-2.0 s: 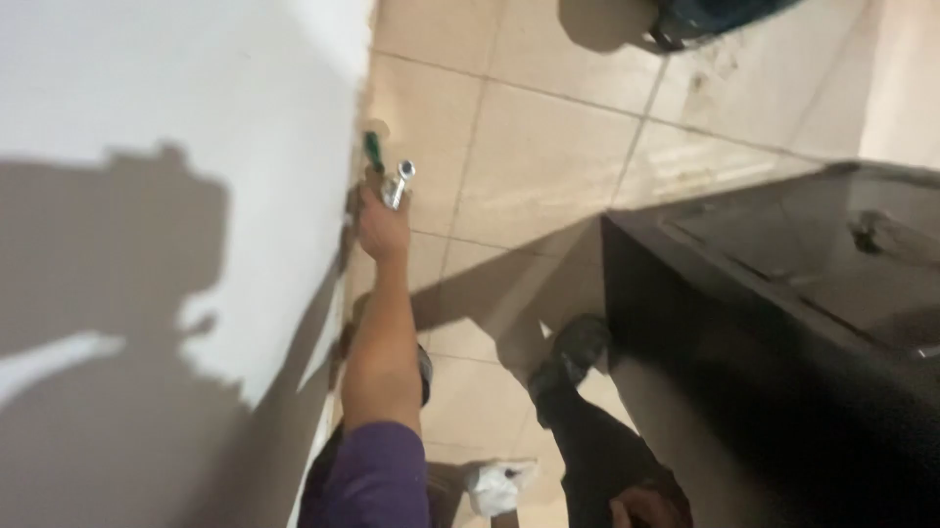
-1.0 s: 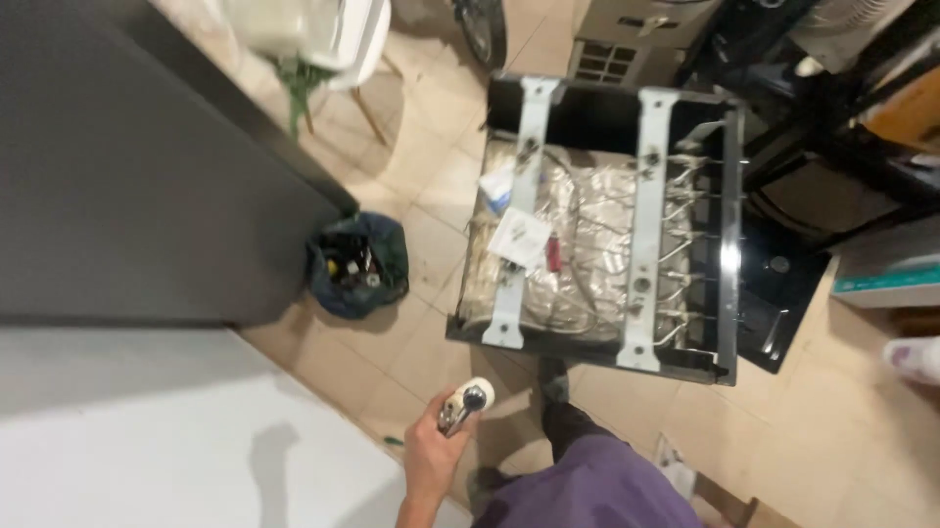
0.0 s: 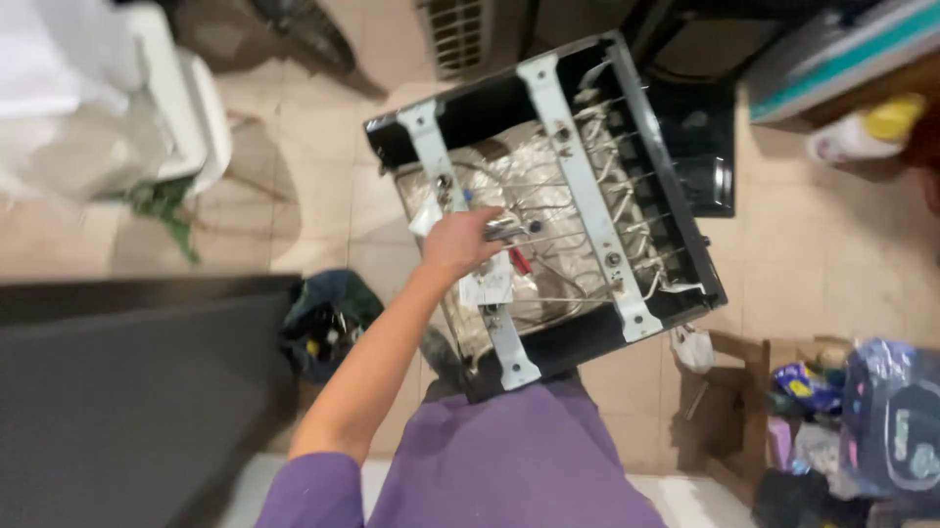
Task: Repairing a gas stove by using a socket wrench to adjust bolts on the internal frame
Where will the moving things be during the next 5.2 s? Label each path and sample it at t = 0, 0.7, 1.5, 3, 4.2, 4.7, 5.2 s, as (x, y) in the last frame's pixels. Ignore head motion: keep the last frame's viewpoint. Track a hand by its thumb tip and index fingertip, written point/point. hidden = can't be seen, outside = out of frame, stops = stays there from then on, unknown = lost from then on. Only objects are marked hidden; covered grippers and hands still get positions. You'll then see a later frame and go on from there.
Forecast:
chrome ratchet wrench: (510, 232) (545, 206) (516, 181) (530, 222) (596, 201) stops
metal socket with extension bar: hidden hidden hidden (504, 238) (429, 220) (427, 222) (445, 243)
left hand: (497, 244)/(497, 212) (515, 196)/(535, 194) (507, 202)/(495, 193) (515, 244)/(516, 244) (429, 233)/(436, 234) (432, 235)/(438, 233) (452, 240)/(458, 227)
right hand: (620, 498)/(624, 500) (605, 487)/(596, 505) (553, 405)/(544, 407) (533, 238)/(529, 239) (589, 217)/(601, 208) (615, 205)/(627, 202) (465, 250)/(486, 227)

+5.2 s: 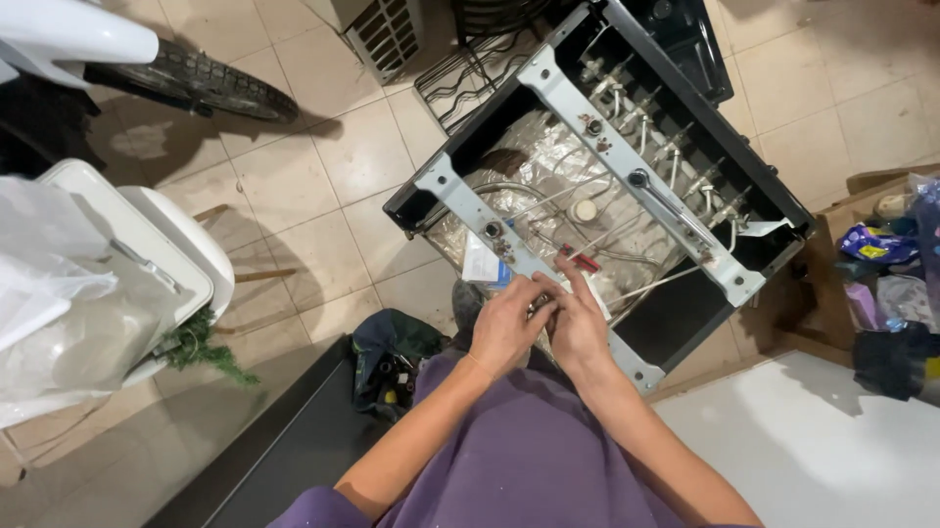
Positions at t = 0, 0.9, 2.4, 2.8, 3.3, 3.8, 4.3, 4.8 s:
metal socket with extension bar: (538, 304) (490, 295) (541, 324) (541, 324) (537, 291) (531, 272) (534, 246) (527, 236)
left hand: (554, 306)/(554, 290) (522, 294)/(515, 270) (509, 322)/(510, 323) (512, 325)/(510, 321) (504, 290)/(500, 273) (501, 282)/(493, 257) (484, 242)/(483, 229) (501, 239)/(498, 223)
right hand: (555, 299)/(561, 263) (484, 324)/(488, 312) (589, 327)/(578, 311) (589, 329)/(575, 315) (556, 302)/(550, 288) (553, 285)/(548, 273) (548, 254)/(544, 242) (535, 241)/(532, 232)

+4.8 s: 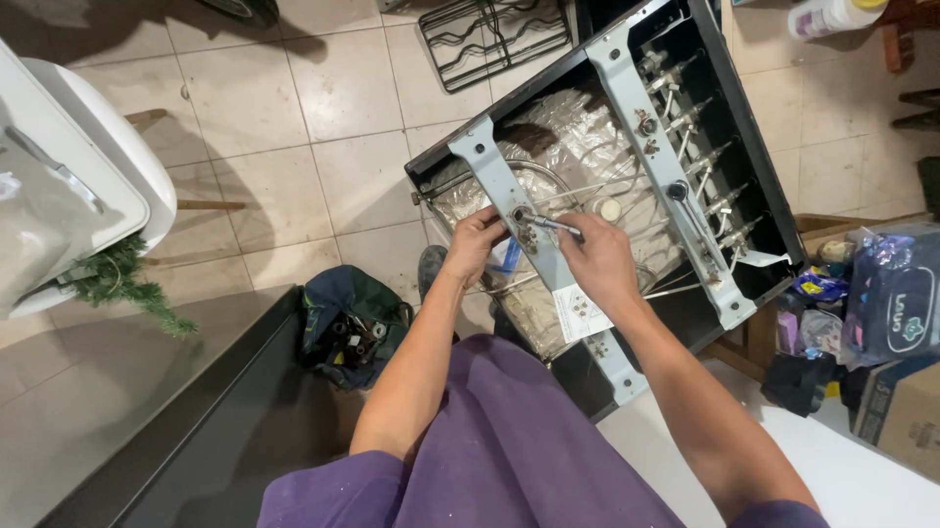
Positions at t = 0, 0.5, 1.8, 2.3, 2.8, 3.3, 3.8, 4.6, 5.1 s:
metal socket with extension bar: (551, 224) (541, 219) (580, 211) (565, 225) (563, 226) stops
right hand: (559, 232)/(556, 221) (547, 229)/(548, 220) (562, 214)/(568, 204) (537, 206)/(529, 204) (530, 205)/(530, 210) (531, 202)/(531, 209) (534, 194)/(535, 210) stops

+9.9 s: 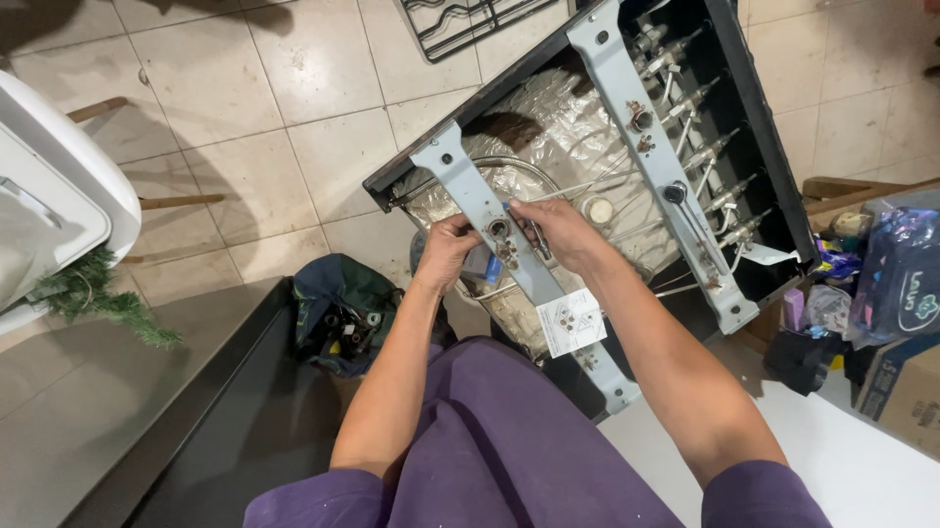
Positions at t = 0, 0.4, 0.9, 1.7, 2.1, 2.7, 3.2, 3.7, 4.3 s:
right hand: (509, 202)/(512, 222) (507, 200)/(514, 222) (514, 211)/(513, 218) (504, 212)/(505, 217) (502, 206)/(507, 216) (503, 207)/(511, 222) (503, 210)/(508, 220) (504, 206)/(512, 224) (533, 231)/(530, 219)

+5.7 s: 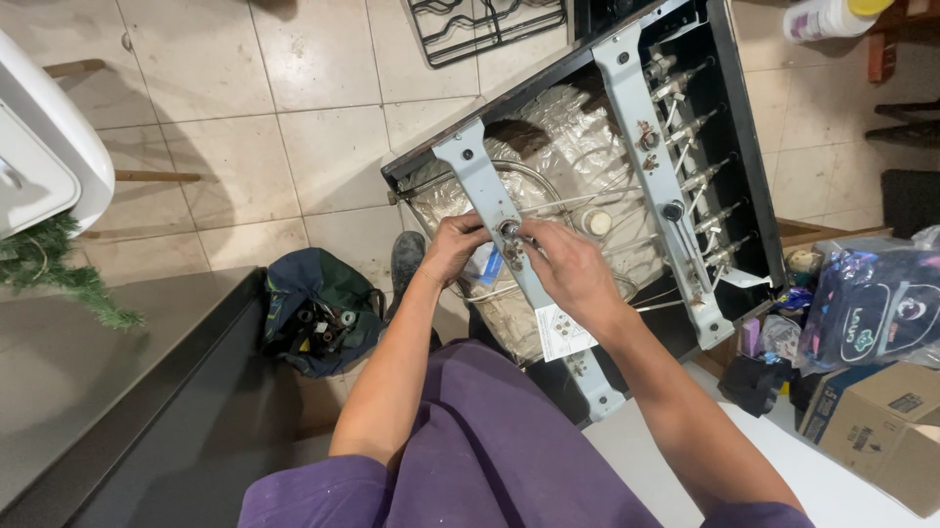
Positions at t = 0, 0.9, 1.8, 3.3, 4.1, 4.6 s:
right hand: (525, 247)/(517, 232) (511, 249)/(538, 247) (515, 250)/(537, 247) (515, 259)/(526, 244) stops

